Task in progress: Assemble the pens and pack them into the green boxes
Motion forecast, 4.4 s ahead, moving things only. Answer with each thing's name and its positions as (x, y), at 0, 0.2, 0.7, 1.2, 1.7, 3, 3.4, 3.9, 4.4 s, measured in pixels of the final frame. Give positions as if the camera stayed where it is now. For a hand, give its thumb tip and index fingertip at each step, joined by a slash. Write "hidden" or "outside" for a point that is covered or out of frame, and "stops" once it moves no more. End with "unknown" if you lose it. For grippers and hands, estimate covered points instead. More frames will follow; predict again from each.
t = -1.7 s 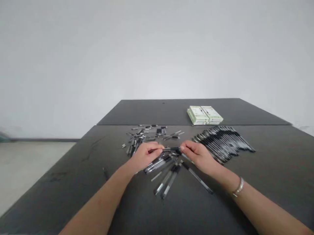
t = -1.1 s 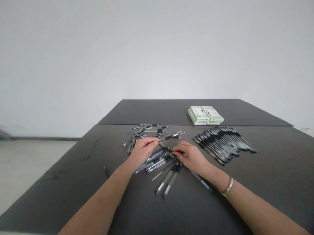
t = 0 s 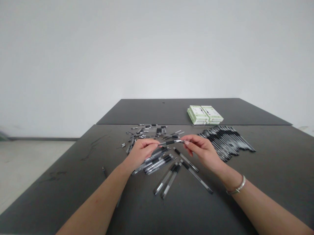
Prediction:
clear pen with black grip: (165, 144) (165, 144) (165, 145) (166, 146) (167, 146) (161, 139) (158, 136) (157, 134) (156, 133)
clear pen cap: (185, 142) (186, 142) (188, 142) (185, 144) (185, 144) (186, 140) (177, 153) (175, 152) hidden
left hand: (158, 145)/(162, 147) (158, 145)/(162, 148) (158, 146)/(162, 150) (160, 147)/(164, 150) (162, 148)/(165, 151) (157, 142)/(159, 144) (155, 139)/(157, 140) (154, 136)/(156, 138) (153, 136)/(156, 138)
right hand: (185, 143)/(181, 140) (185, 143)/(182, 141) (185, 143)/(182, 141) (182, 146)/(180, 143) (182, 146)/(180, 144) (186, 139)/(184, 140) (178, 153)/(176, 153) (176, 150)/(175, 152) (159, 144)/(162, 145)

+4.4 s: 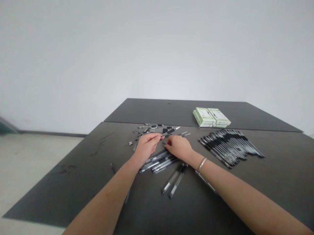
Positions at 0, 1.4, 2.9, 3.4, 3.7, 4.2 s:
clear pen with black grip: (166, 134) (174, 146) (181, 149) (211, 147) (205, 146) (204, 147)
clear pen cap: (165, 144) (195, 144) (195, 146) (214, 131) (200, 143) (199, 144)
left hand: (163, 136)/(165, 139) (169, 146)/(171, 149) (175, 152)/(178, 153) (168, 143)/(169, 142) (163, 140)/(165, 140) (161, 139)/(163, 138)
right hand: (167, 145)/(169, 146) (198, 145)/(193, 142) (192, 148)/(189, 145) (209, 132)/(209, 138) (200, 146)/(201, 145) (203, 147)/(202, 146)

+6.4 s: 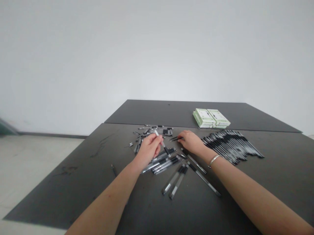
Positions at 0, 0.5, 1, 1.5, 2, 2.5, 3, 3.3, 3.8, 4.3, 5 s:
clear pen barrel with black grip: (162, 144) (162, 145) (165, 146) (162, 142) (158, 138) (157, 138) (157, 137) (158, 137) (169, 142) (171, 148) (158, 133)
thin ink refill: (176, 138) (174, 138) (182, 145) (191, 156) (197, 136) (198, 135) (198, 135) (198, 135) (191, 138) (180, 144) hidden
left hand: (163, 136)/(162, 143) (168, 139)/(168, 143) (169, 141)/(169, 146) (165, 138)/(162, 141) (160, 136)/(157, 137) (159, 135)/(157, 136) (159, 135)/(156, 136) (159, 135)/(158, 136) (171, 143)/(169, 142) (174, 149)/(178, 150) (160, 134)/(162, 135)
right hand: (179, 140)/(178, 140) (177, 139)/(177, 141) (180, 143)/(178, 137) (185, 141)/(187, 148) (200, 132)/(198, 136) (201, 132)/(199, 135) (201, 131)/(199, 134) (203, 131)/(200, 134) (192, 136)/(187, 138) (186, 140)/(176, 141) (162, 144)/(159, 144)

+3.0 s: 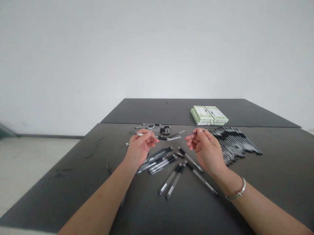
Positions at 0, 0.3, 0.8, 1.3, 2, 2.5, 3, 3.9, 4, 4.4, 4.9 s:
clear pen barrel with black grip: (151, 136) (152, 136) (164, 141) (167, 147) (153, 132) (153, 132) (157, 134) (168, 147) (168, 147) (169, 148) (169, 150)
thin ink refill: (193, 133) (194, 132) (186, 136) (176, 143) hidden hidden hidden hidden hidden hidden hidden
silver pen tip: hidden hidden hidden hidden (155, 141) (159, 140) (165, 139) (190, 140) (190, 141) (188, 144) (185, 146)
left hand: (153, 134)/(151, 135) (153, 134)/(152, 135) (165, 142)/(165, 141) (169, 148)/(174, 149) (155, 133)/(157, 134) (156, 132)/(158, 134) (158, 135)/(161, 137) (169, 149)/(172, 151) (170, 150)/(172, 151) (169, 151)/(171, 153) (169, 151)/(171, 154)
right hand: (197, 129)/(195, 132) (198, 128)/(196, 132) (187, 134)/(182, 136) (182, 138)/(172, 140) (158, 143)/(155, 143) (156, 144)/(155, 145) (167, 141)/(164, 144) (189, 143)/(188, 139) (189, 144)/(188, 140) (187, 146)/(185, 142) (185, 148)/(183, 146)

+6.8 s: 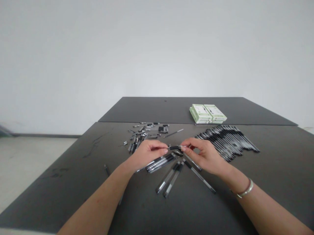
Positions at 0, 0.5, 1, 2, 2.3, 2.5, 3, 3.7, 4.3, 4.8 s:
clear pen barrel with black grip: (167, 149) (167, 149) (166, 149) (160, 138) (158, 135) (160, 139) (164, 144) (165, 148) stops
clear pen cap: (178, 153) (178, 153) (178, 153) (177, 154) (179, 152) (183, 142) (185, 138) (182, 143) stops
silver pen tip: (182, 148) (182, 148) (181, 147) (173, 132) (171, 129) (174, 133) (179, 139) (179, 144) stops
right hand: (183, 148)/(181, 150) (182, 147)/(183, 154) (180, 146)/(182, 154) (178, 154)/(177, 154) (180, 153)/(179, 153) (182, 144)/(181, 143) (186, 138)/(181, 139) (184, 143)/(180, 141) (186, 144)/(182, 142) (185, 141)/(183, 141)

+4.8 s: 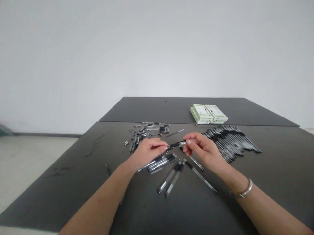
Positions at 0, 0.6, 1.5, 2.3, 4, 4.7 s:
clear pen barrel with black grip: (168, 148) (168, 147) (159, 136) (146, 129) (149, 138) (157, 148)
clear pen cap: (184, 143) (184, 144) (183, 142) (178, 152) (177, 151) hidden
silver pen tip: (182, 144) (181, 145) (172, 128) (159, 121) (162, 132) (171, 145)
clear pen cap: hidden hidden hidden hidden (167, 136) (176, 146)
left hand: (168, 148)/(171, 149) (168, 147)/(172, 151) (159, 136)/(161, 137) (145, 130)/(148, 132) (147, 138)/(150, 140) (156, 148)/(157, 153)
right hand: (187, 141)/(184, 141) (185, 143)/(184, 144) (184, 142)/(184, 141) (180, 153)/(179, 152) (168, 138)/(169, 137) (179, 149)/(179, 147)

